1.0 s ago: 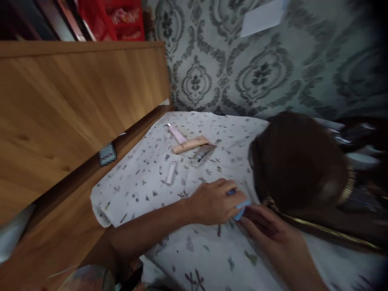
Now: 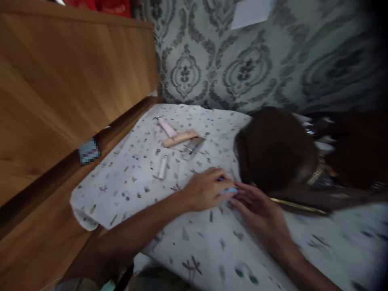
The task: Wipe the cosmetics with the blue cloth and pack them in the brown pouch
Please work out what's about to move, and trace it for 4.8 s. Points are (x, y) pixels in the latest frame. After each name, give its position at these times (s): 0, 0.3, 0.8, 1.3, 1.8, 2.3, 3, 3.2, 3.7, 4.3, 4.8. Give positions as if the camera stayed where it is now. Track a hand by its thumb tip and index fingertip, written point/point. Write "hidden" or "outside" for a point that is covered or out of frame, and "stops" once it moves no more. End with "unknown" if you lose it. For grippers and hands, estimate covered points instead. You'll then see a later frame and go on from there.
blue cloth: (229, 188) (213, 188) (205, 176) (217, 191) (200, 187) (222, 196) (204, 190) (220, 196) (199, 194) (215, 201) (229, 203)
red lip gloss tube: hidden (228, 196) (229, 198) (237, 200) (228, 198) (236, 204) (225, 201) (236, 201) (223, 205) (235, 207) (245, 214)
left hand: (236, 194)/(233, 189) (219, 187)/(217, 190) (211, 176)/(209, 178) (228, 195)/(227, 199) (209, 190)/(202, 193) (231, 198)/(228, 200) (216, 198)/(209, 199) (228, 197)/(226, 198) (211, 202)/(203, 202) (225, 216)/(214, 210) (253, 216)/(242, 207)

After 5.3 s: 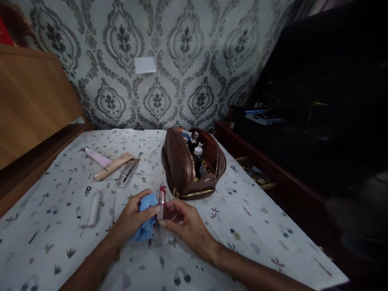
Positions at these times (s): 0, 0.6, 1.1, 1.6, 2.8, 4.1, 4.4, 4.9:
blue cloth: (147, 215) (151, 221) (153, 219) (156, 220) (124, 182) outside (157, 206) (139, 182)
red lip gloss tube: (161, 202) (179, 172) (200, 149) hidden hidden hidden hidden hidden
shiny rose-gold tube: (128, 171) (128, 171) (128, 171) (128, 171) (129, 168) (131, 180) (131, 189) (146, 199)
left hand: (163, 205)/(152, 206) (166, 219)/(162, 219) (162, 222)/(159, 225) (161, 223)/(158, 227) (124, 183)/(125, 173) outside/(153, 282) (161, 204)/(162, 190) (144, 181)/(143, 180)
right hand: (157, 222)/(162, 215) (179, 185)/(182, 181) (203, 155)/(203, 146) (205, 159)/(206, 160) (147, 198)/(155, 210) (138, 195)/(142, 188) (152, 211)/(150, 203) (152, 212)/(152, 205)

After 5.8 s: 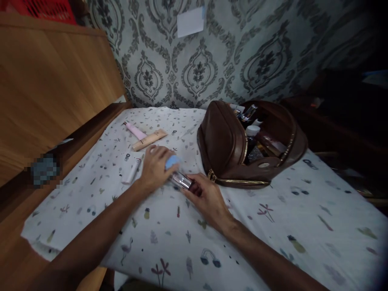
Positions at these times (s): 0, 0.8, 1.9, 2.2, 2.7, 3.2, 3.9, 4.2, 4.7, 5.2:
blue cloth: (172, 162) (156, 163) (153, 182) (153, 182) (172, 178) (157, 171) (162, 177) (163, 175) (167, 183) (156, 169)
shiny rose-gold tube: (181, 179) (174, 177) (173, 182) (171, 178) (181, 181) (173, 179) (178, 179) (179, 177) (187, 176) (194, 170)
left hand: (180, 163)/(175, 159) (161, 160)/(156, 167) (167, 165)/(166, 167) (162, 170)/(152, 164) (179, 177)/(182, 172) (158, 160)/(160, 161) (167, 184)/(173, 172) (168, 182)/(173, 171) (180, 191)/(178, 170) (170, 167)/(164, 156)
right hand: (183, 188)/(183, 181) (182, 189)/(181, 175) (180, 188)/(180, 179) (182, 186)/(182, 178) (182, 189)/(181, 179) (184, 188)/(179, 180) (188, 177)/(188, 173) (191, 174)/(191, 172) (193, 175)/(195, 170) (209, 178)/(215, 172)

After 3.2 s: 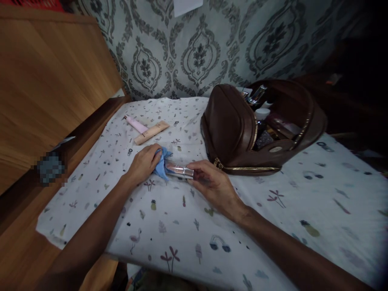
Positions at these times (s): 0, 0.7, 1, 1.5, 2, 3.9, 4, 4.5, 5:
blue cloth: (162, 163) (167, 168) (168, 167) (172, 175) (160, 161) (185, 144) (187, 149) (195, 162) (196, 163)
shiny rose-gold tube: (178, 170) (183, 169) (184, 167) (193, 166) (203, 158) hidden (304, 139) (297, 99) (275, 104)
left hand: (162, 152)/(164, 153) (172, 175)/(178, 164) (174, 173)/(178, 162) (187, 181)/(183, 161) (175, 158)/(168, 147) (193, 131)/(186, 135) (196, 137)/(188, 140) (205, 154)/(199, 154) (206, 156)/(201, 157)
right hand: (190, 179)/(185, 170) (194, 167)/(194, 163) (197, 163)/(196, 162) (199, 165)/(201, 159) (219, 164)/(223, 159) unknown

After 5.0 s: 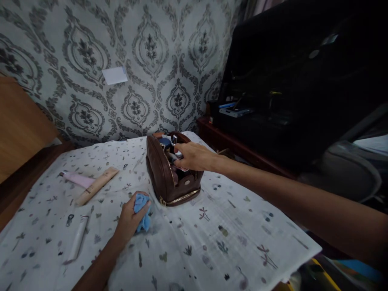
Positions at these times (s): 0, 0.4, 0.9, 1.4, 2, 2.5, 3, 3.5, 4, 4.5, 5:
shiny rose-gold tube: (176, 155) (174, 159) (173, 160) (175, 163) (176, 170) (176, 169) (176, 167) (177, 166) (177, 169) (174, 168) (171, 165)
right hand: (177, 162)/(175, 153) (178, 165)/(176, 160) (177, 168)/(176, 164) (177, 174)/(170, 159) (183, 181)/(179, 171) unknown

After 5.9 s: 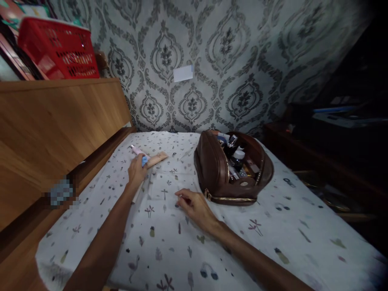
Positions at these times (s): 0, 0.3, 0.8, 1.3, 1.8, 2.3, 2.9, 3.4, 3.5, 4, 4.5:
blue cloth: (145, 161) (148, 164) (138, 145) (121, 171) (119, 178) (116, 186) (119, 187) (120, 190) (122, 189) (129, 193) (138, 197)
pale pink tube: (136, 150) (136, 150) (144, 156) (138, 168) (135, 171) (132, 175) (129, 175) (128, 177) (127, 178) (130, 179) (133, 180)
peach cosmetic tube: (155, 160) (158, 160) (163, 160) stops
left hand: (145, 165)/(147, 158) (147, 166)/(149, 160) (141, 156)/(147, 149) (132, 162)/(132, 159) unknown

